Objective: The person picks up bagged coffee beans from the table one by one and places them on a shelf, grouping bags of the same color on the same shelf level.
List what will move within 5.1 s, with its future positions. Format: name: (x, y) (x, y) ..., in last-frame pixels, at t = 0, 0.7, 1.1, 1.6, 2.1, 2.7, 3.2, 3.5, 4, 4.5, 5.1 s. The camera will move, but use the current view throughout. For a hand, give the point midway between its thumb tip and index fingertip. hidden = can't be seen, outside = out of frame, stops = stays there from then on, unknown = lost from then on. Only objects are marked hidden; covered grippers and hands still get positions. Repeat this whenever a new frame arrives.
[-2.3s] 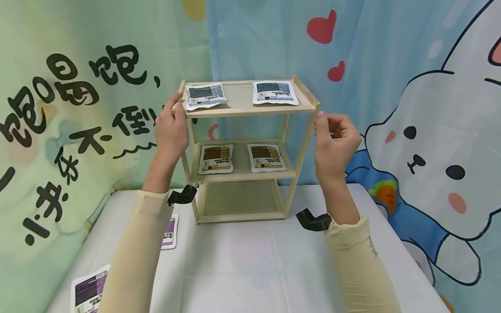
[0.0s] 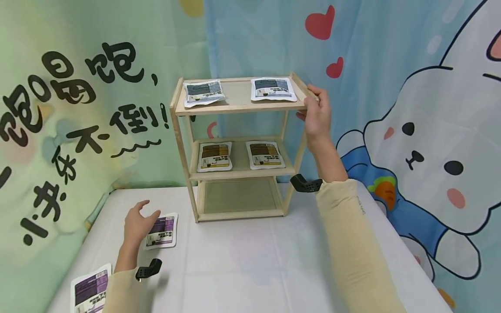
purple and white coffee bag: (162, 231) (161, 228) (163, 228) (175, 235) (203, 235) (222, 216) (222, 198) stops
left hand: (176, 202) (182, 218) (185, 219) (198, 225) (225, 225) (242, 208) (243, 191) (241, 188) stops

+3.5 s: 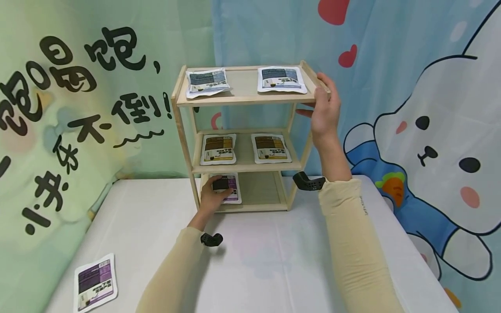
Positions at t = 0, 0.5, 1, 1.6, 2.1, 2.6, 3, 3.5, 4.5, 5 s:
purple and white coffee bag: (95, 283) (95, 283) (95, 283) (95, 283) (95, 283) (95, 283) (95, 283) (96, 282) (132, 265) (159, 246)
left hand: (245, 181) (243, 180) (244, 182) (243, 181) (245, 190) (211, 209) (151, 226) (113, 268) (156, 247) (182, 229)

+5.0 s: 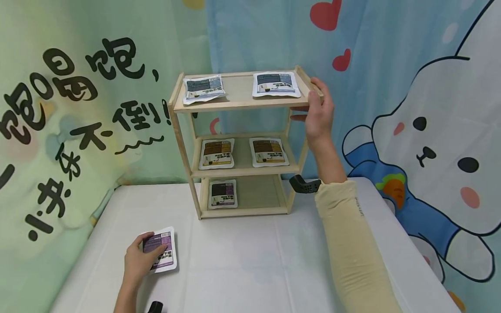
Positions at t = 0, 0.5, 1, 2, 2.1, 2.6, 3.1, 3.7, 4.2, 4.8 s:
purple and white coffee bag: (158, 250) (181, 240) (211, 234) (253, 200) (255, 198) (262, 192) stops
left hand: (182, 233) (205, 223) (231, 217) (270, 188) (271, 186) (276, 180) (278, 181) (278, 187) stops

